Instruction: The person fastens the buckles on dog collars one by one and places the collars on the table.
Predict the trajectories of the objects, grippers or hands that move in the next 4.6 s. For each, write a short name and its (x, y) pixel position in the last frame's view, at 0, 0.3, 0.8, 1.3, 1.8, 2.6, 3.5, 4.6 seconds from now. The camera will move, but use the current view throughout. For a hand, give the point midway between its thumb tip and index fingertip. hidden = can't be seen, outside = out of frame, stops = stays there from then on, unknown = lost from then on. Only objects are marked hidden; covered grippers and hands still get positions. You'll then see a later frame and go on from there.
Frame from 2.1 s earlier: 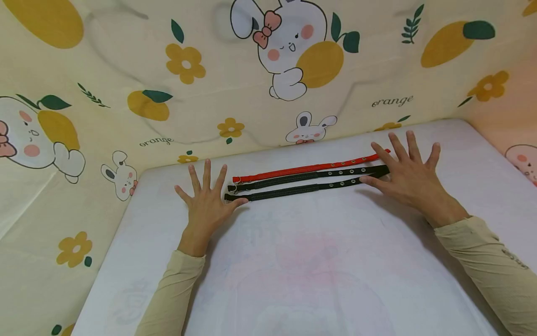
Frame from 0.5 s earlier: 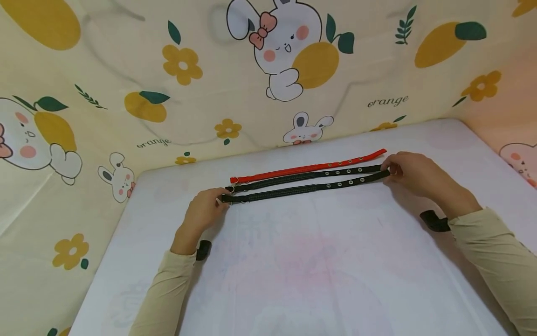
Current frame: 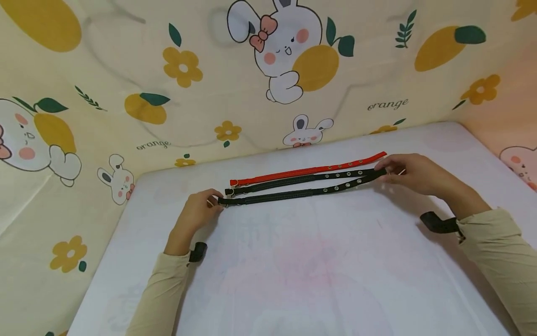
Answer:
black dog collar: (299, 193) (297, 194) (292, 194) (290, 194) (293, 193) (291, 199) (294, 206) (295, 210)
left hand: (228, 202) (227, 200) (230, 198) (231, 187) (238, 159) (247, 163) (257, 164) (269, 171)
right hand: (382, 175) (375, 174) (350, 166) (344, 158) (339, 148) (321, 152) (301, 161) (294, 176)

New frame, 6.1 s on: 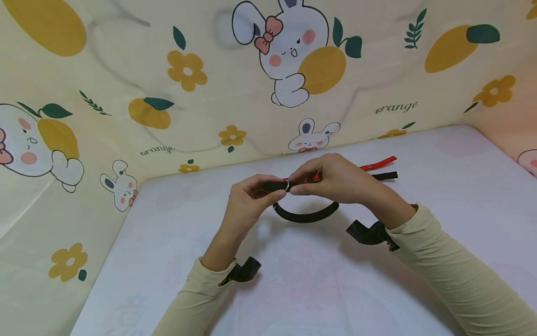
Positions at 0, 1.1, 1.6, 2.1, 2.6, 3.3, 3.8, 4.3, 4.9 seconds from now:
black dog collar: (305, 217) (303, 212) (303, 219) (294, 234) (292, 226) (294, 223) (296, 218) stops
left hand: (288, 187) (278, 179) (284, 184) (278, 177) (278, 180) (281, 181) (282, 183) stops
right hand: (296, 190) (303, 180) (297, 186) (301, 177) (299, 178) (293, 177) (295, 180) (291, 181) (290, 183)

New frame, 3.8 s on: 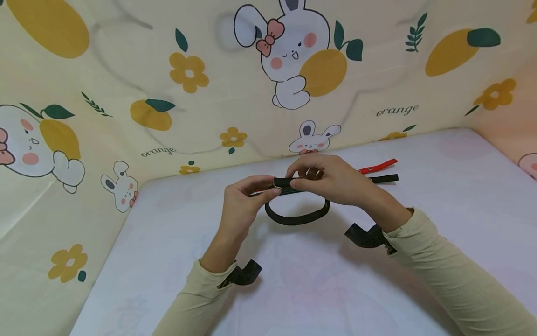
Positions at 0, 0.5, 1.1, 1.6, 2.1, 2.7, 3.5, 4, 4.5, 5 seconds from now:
left hand: (282, 185) (283, 184) (285, 185) (284, 183) (274, 177) (284, 182) (282, 182) (278, 180) (278, 178) (283, 180)
right hand: (296, 182) (292, 183) (291, 185) (293, 188) (297, 184) (297, 186) (297, 187) (300, 184) (303, 170) (303, 169)

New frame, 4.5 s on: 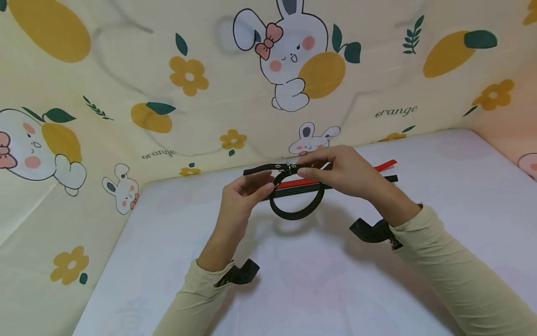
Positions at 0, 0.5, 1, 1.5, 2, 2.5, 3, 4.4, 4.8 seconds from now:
black dog collar: (295, 216) (294, 220) (293, 218) (290, 216) (290, 212) (289, 209) (288, 208) (294, 227) (293, 228)
left hand: (277, 179) (282, 181) (282, 180) (280, 179) (281, 179) (277, 181) (275, 177) (288, 191) (290, 192)
right hand: (302, 172) (303, 170) (303, 173) (304, 174) (305, 170) (305, 172) (307, 171) (292, 177) (295, 185)

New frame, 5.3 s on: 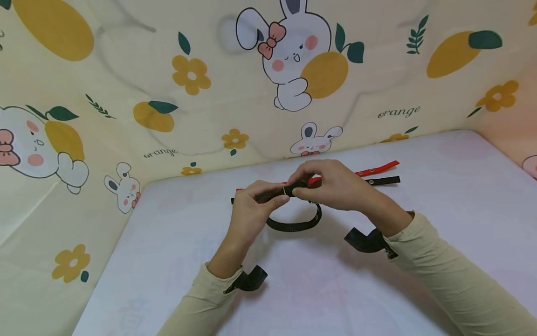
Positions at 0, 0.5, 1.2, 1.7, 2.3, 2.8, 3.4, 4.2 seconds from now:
black dog collar: (293, 227) (288, 228) (296, 223) (289, 215) (286, 213) (281, 216) (264, 244) (259, 245)
left hand: (293, 192) (283, 181) (280, 183) (270, 176) (266, 176) (265, 190) (252, 221) (234, 202)
right hand: (297, 189) (297, 189) (304, 177) (310, 167) (310, 173) (304, 179) (285, 218) (330, 172)

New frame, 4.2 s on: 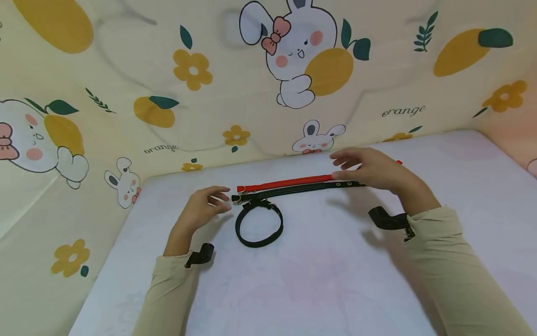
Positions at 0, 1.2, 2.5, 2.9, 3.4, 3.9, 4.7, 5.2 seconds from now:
black dog collar: (312, 188) (313, 187) (306, 185) (305, 185) (305, 191) (306, 194) (309, 207) (313, 213)
left hand: (235, 200) (241, 199) (238, 178) (237, 172) (241, 167) (246, 167) (255, 170) (260, 170)
right hand: (332, 171) (396, 182) (366, 161) (368, 150) (360, 146) (353, 147) (341, 151) (333, 157)

